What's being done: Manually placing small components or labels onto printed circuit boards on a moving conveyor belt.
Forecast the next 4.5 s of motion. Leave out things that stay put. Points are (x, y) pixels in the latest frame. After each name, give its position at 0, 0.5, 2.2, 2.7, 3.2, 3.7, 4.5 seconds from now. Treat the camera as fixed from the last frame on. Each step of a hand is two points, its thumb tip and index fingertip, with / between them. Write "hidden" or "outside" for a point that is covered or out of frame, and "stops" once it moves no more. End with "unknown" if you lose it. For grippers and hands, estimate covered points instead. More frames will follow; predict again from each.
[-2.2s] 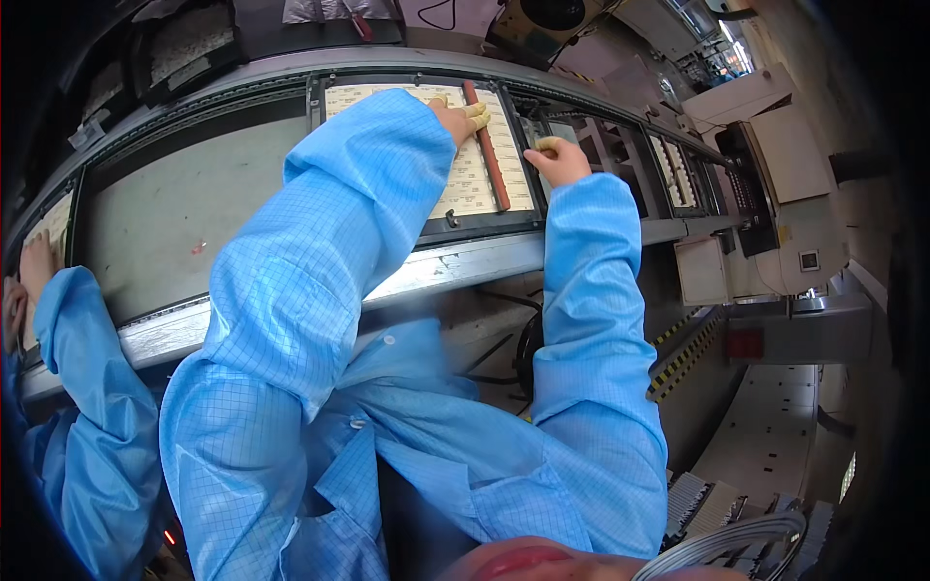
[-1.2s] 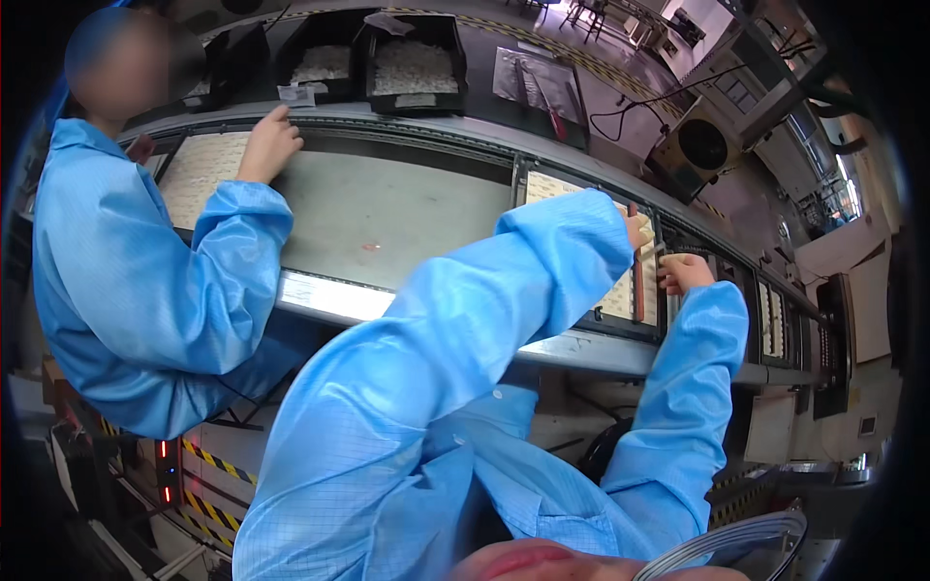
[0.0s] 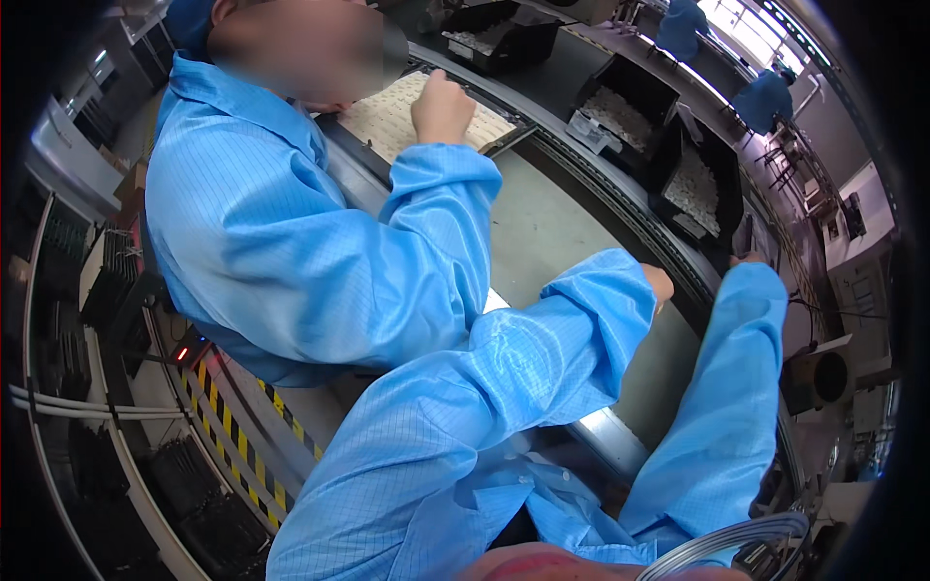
black carrier tray with cream circuit panel: (718, 429) (718, 429) (718, 429) (718, 429) (718, 429) (732, 437) (742, 452)
red hold-down bar: hidden (769, 354) (711, 417) (705, 397) (704, 379) (741, 449) (741, 449)
metal clamp arm: hidden hidden (704, 372) (706, 357) (733, 410) (744, 442) (744, 442)
left hand: (650, 306)/(653, 302) (758, 357)/(760, 351) (712, 355)/(706, 351) (721, 344)/(707, 332) (730, 403)/(724, 388) (637, 272)/(627, 266) (590, 242)/(583, 237)
right hand: (727, 261)/(741, 260) (749, 449)/(744, 449) (708, 430)/(728, 412) (706, 422)/(731, 407) (703, 412)/(734, 406) (676, 402)/(704, 390) (712, 455)/(725, 460)

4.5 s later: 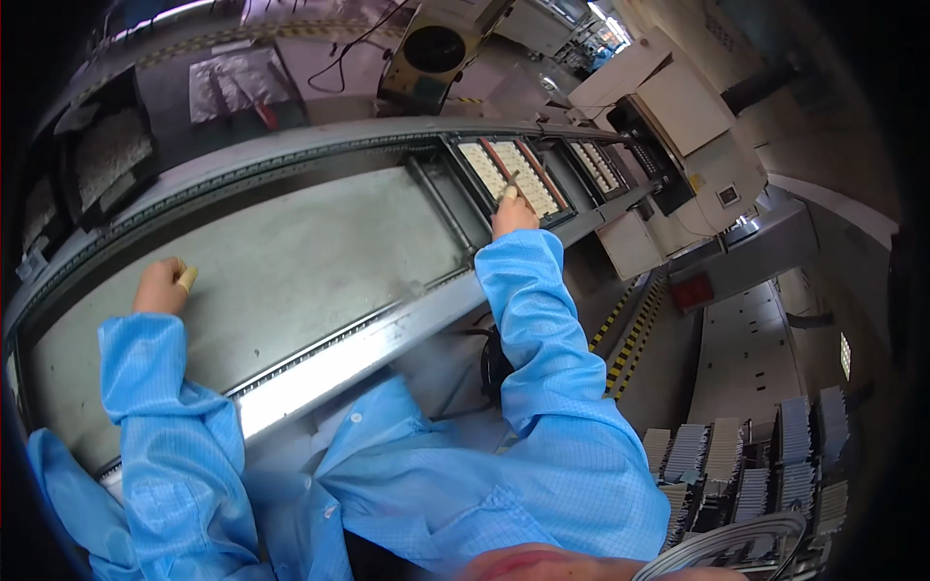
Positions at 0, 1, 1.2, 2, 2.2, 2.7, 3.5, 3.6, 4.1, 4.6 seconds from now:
black carrier tray with cream circuit panel: hidden hidden (45, 400) (126, 276) (87, 309) (50, 342) (194, 287) stops
left hand: (184, 275)/(176, 282) (63, 388)/(40, 394) (65, 376)/(29, 380) (162, 227)/(128, 218) (108, 276)/(74, 276) (59, 349)/(29, 349) (303, 331)/(285, 317) (272, 386)/(265, 361) (182, 298)/(186, 277) (181, 294)/(180, 283)
right hand: (490, 212)/(503, 199) (205, 296)/(196, 272) (211, 295)/(204, 272) (161, 314)/(157, 305) (177, 307)/(174, 305) (178, 297)/(179, 299) (267, 176)/(266, 162) (255, 201)/(248, 189) (210, 276)/(204, 269) (244, 273)/(234, 268)

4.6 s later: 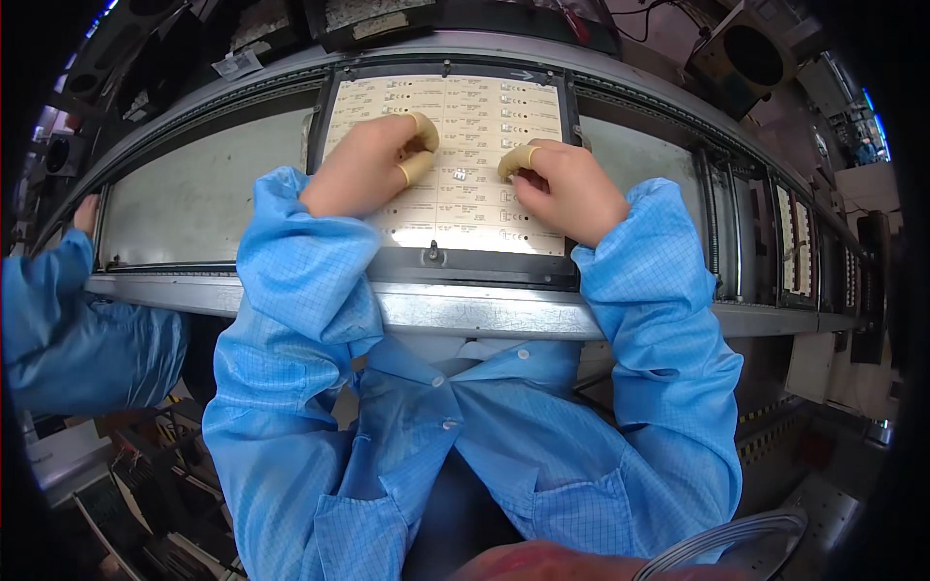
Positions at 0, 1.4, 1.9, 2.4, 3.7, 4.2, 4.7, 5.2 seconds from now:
bunch of small white components: hidden hidden hidden hidden hidden outside (447, 183) (443, 184)
left hand: (427, 161)/(431, 148) (366, 180)/(370, 168) (369, 179)/(370, 169) (370, 173)/(373, 150) (349, 9)/(352, 8) outside (432, 212)/(443, 197) (441, 210)/(449, 204)
right hand: (519, 177)/(509, 165) (499, 193)/(496, 178) (531, 206)/(522, 191) (520, 198)/(517, 185) (529, 179)/(524, 159) (567, 176)/(558, 163) (510, 475)/(608, 474) (455, 280)/(439, 246)

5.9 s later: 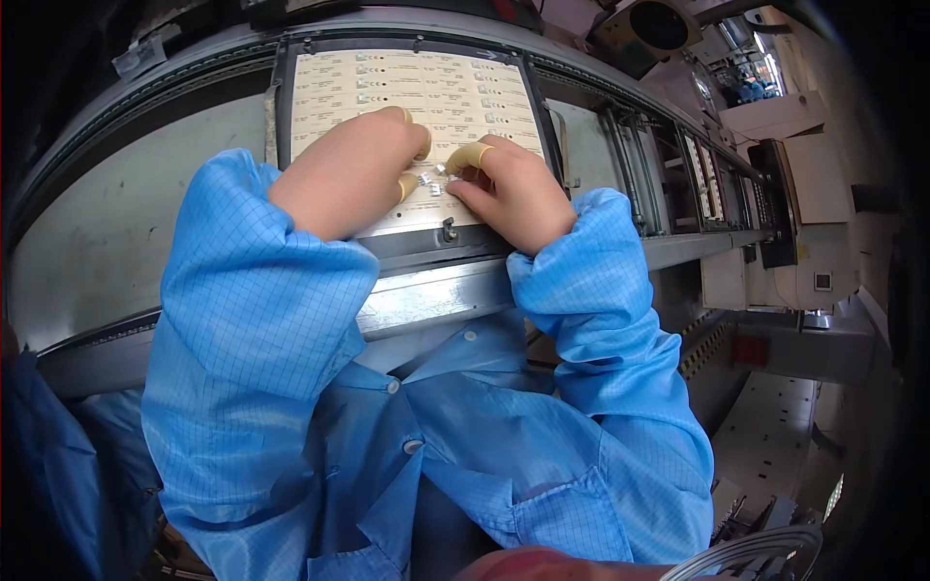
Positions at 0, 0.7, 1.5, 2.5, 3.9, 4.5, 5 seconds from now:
left hand: (408, 175)/(415, 160) (411, 149)/(413, 135) (362, 162)/(383, 145) (353, 172)/(360, 165) (435, 191)/(437, 180) (372, 176)/(376, 144) (368, 202)/(379, 178)
right hand: (458, 189)/(461, 168) (526, 199)/(519, 183) (514, 197)/(510, 184) (447, 165)/(437, 154) (527, 193)/(522, 184) (527, 211)/(526, 199) (522, 234)/(517, 222)

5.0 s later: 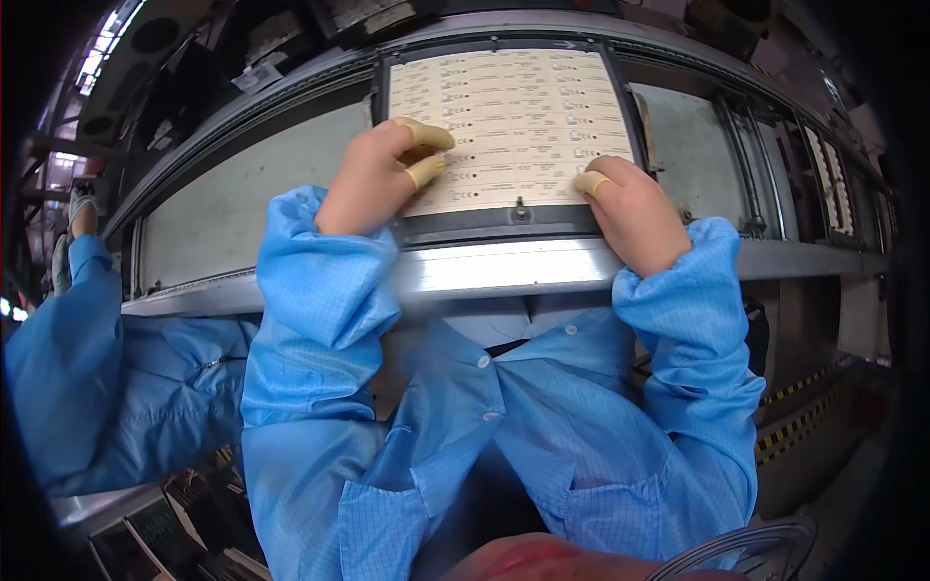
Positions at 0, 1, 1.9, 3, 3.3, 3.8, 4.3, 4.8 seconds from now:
small white component: hidden hidden hidden hidden hidden (488, 155) (460, 190) (450, 191)
left hand: (435, 163)/(445, 144) (439, 186)/(453, 167) (347, 88)/(343, 90) (328, 110)/(330, 102) (326, 108)/(329, 103) (354, 107)/(355, 100) (351, 108)/(351, 104) (346, 114)/(346, 111)
right hand: (595, 197)/(588, 184) (625, 165)/(617, 140) outside (380, 29)/(380, 23) (397, 55)/(387, 42) (500, 167)/(488, 157) (478, 193)/(473, 182) (479, 153)/(472, 137)

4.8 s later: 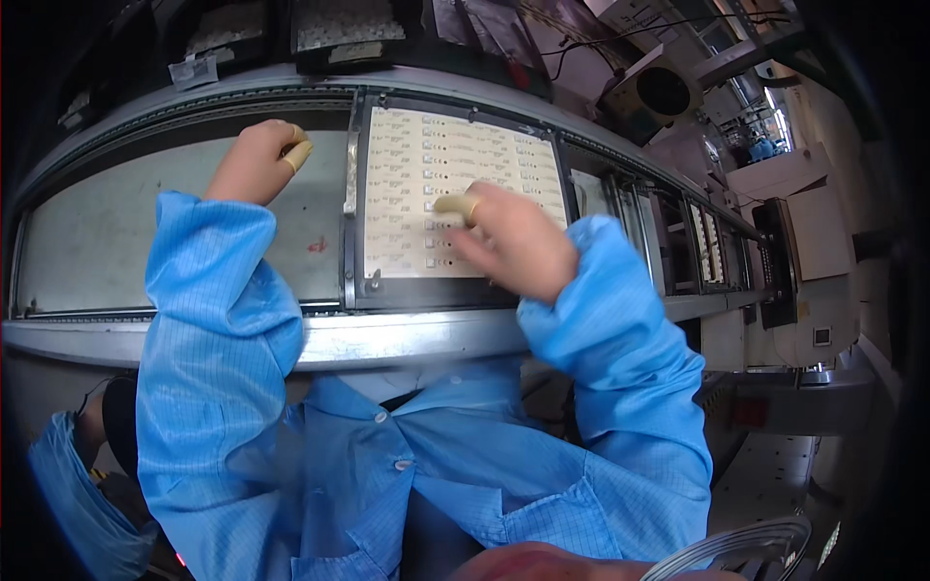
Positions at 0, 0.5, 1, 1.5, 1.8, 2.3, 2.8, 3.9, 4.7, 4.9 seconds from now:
red hold-down bar: hidden (481, 23) (520, 93) (503, 244) (527, 207) (524, 184) (527, 192) stops
metal clamp arm: (590, 215) (590, 215) (590, 215) (590, 215) (590, 215) (590, 215) (581, 211) (557, 193) (546, 185) (547, 190)
left hand: (304, 146)/(301, 142) (294, 147)/(290, 143) (313, 128)/(328, 118) (520, 210)/(510, 215) (528, 188)/(509, 187) (487, 185)/(515, 143) (513, 194)/(525, 159) (535, 231)/(530, 158) (528, 233)/(524, 163) (522, 231)/(520, 165)
right hand: (458, 227)/(452, 209) (474, 46)/(485, 30) (556, 132)/(555, 95) (540, 325)/(548, 271) (534, 263)/(549, 211) (522, 219)/(525, 189) (556, 216)/(562, 202) (556, 190)/(571, 167) (579, 153)/(575, 142) (567, 157)/(568, 144)

